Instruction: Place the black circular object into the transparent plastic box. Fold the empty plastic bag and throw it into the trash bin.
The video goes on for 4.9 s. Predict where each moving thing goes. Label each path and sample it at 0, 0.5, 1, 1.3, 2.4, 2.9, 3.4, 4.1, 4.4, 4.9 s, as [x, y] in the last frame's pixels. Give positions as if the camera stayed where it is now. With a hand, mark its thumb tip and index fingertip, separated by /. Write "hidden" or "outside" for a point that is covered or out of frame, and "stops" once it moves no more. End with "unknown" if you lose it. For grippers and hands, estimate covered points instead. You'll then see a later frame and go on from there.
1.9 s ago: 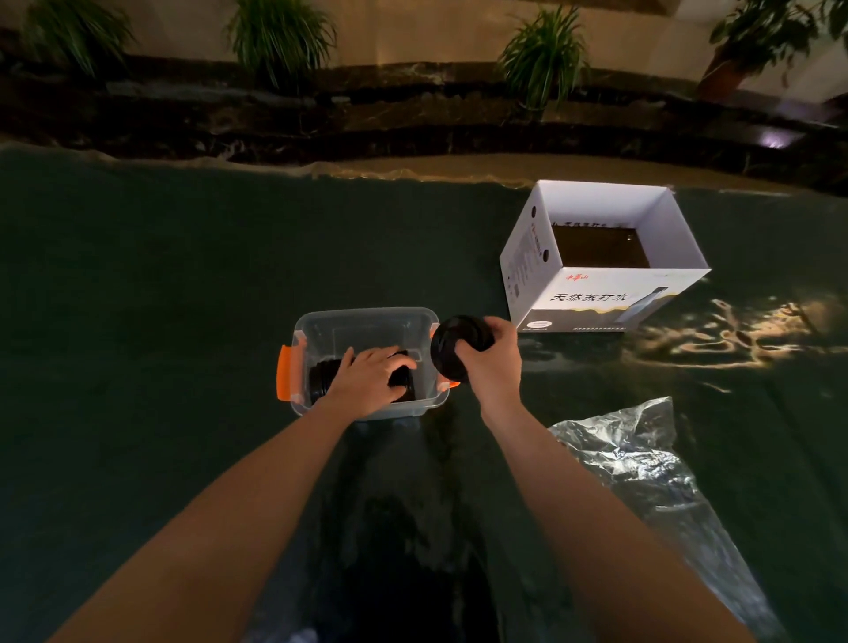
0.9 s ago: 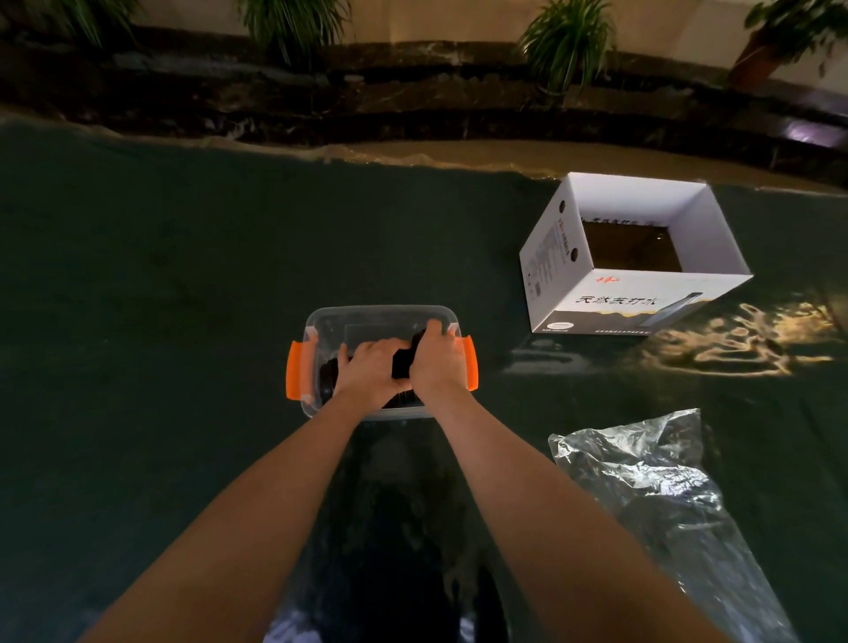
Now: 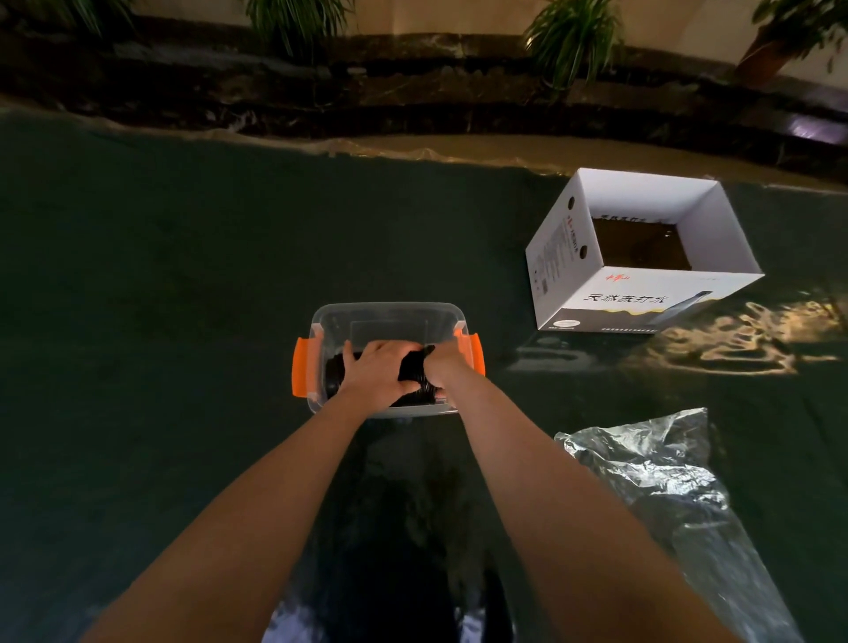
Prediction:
black round stack of plastic lids: [425, 371] [430, 379] [429, 379] [431, 378] [430, 380] [425, 380] [413, 374] [451, 381] stops
left hand: [419, 379]/[424, 346] [426, 392]/[421, 347] [425, 391]/[424, 345] [428, 390]/[425, 346] [434, 394]/[428, 347] [396, 411]/[396, 377] [361, 411]/[395, 384] [379, 439]/[398, 389] [396, 441]/[414, 394] [488, 537]/[507, 497]
right hand: [432, 358]/[436, 342] [417, 347]/[416, 357] [428, 333]/[428, 352] [438, 332]/[432, 354] [429, 325]/[420, 352] [431, 329]/[429, 349] [414, 342]/[423, 357] [468, 464]/[454, 422] [544, 462]/[524, 427] [705, 413]/[713, 397]

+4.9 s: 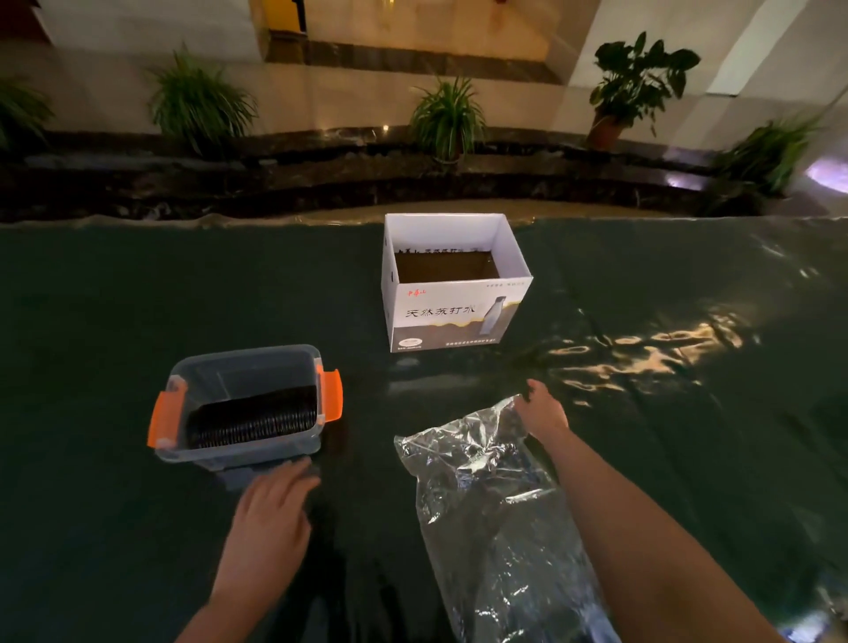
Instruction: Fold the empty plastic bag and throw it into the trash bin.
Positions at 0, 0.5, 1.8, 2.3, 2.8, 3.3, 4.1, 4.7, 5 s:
clear plastic bag: [501, 524] [497, 519] [330, 565] [328, 570] [327, 569] [328, 559] [328, 569] [322, 521] [318, 503]
left hand: [300, 535]/[318, 493] [332, 529]/[339, 499] [300, 458]/[298, 458] [293, 468]/[292, 454] [263, 495]/[271, 497] [311, 445]/[312, 458] [338, 445]/[339, 426] [227, 399]/[237, 399] [186, 416]/[204, 415]
right hand: [518, 399]/[529, 386] [486, 392]/[481, 396] [303, 452]/[301, 430] [313, 432]/[312, 431] [396, 395]/[388, 404] [352, 462]/[364, 412] [341, 427]/[351, 417] [405, 449]/[400, 435] [421, 428]/[414, 419]

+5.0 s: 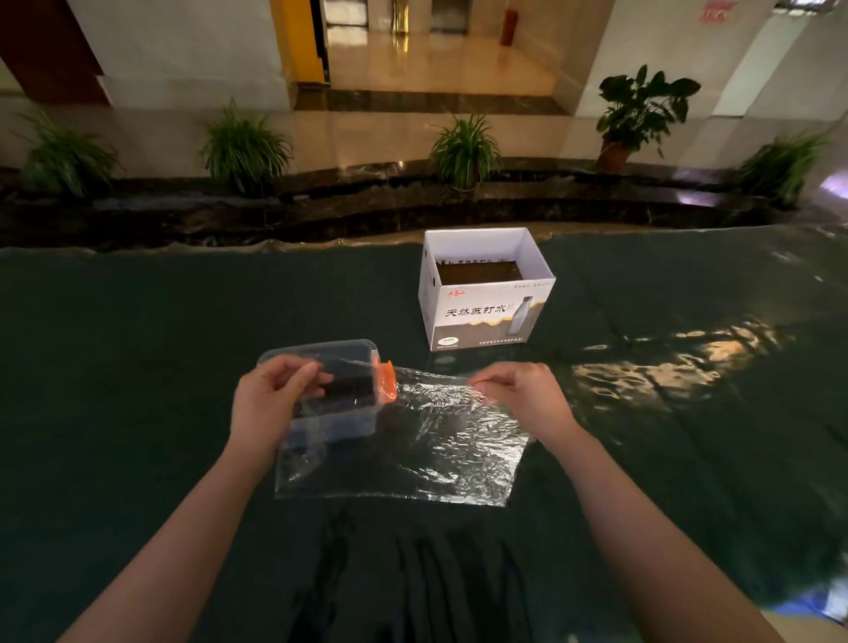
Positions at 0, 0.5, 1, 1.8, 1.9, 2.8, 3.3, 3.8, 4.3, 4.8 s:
clear plastic bag: [401, 437] [410, 429] [395, 396] [403, 420] [408, 441] [401, 458] [371, 437] [393, 456] [398, 442] [407, 466]
left hand: [308, 368]/[320, 368] [412, 401]/[414, 396] [334, 390]/[351, 391] [310, 402]/[332, 394] [316, 407]/[337, 402] [321, 432]/[321, 417] [362, 428]/[366, 415] [356, 453]/[371, 428] [336, 436]/[355, 421] [341, 446]/[340, 447]
right hand: [475, 385]/[469, 379] [425, 388]/[416, 370] [462, 425]/[486, 403] [484, 388]/[471, 380] [487, 404]/[480, 396] [467, 414]/[459, 397] [380, 533]/[353, 497] [449, 422]/[438, 420] [454, 430]/[440, 414] [463, 429]/[460, 428]

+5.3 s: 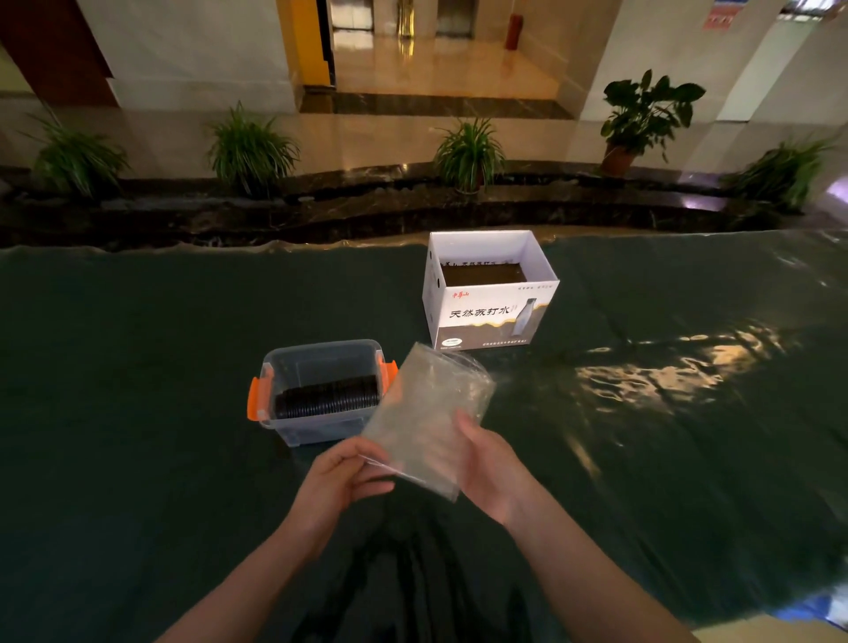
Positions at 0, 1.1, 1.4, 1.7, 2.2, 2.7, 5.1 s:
clear plastic bag: [429, 419] [431, 471] [429, 458] [434, 455] [479, 456] [550, 489] hidden
left hand: [365, 456]/[385, 461] [382, 451]/[405, 448] [375, 428]/[402, 439] [416, 475]/[410, 445] [456, 472]/[443, 449] [524, 489]/[516, 475] outside/[644, 625]
right hand: [455, 411]/[429, 417] [456, 445]/[447, 440] [463, 447]/[454, 456] [473, 443]/[459, 454] [524, 477]/[529, 443] [586, 549]/[580, 521] outside

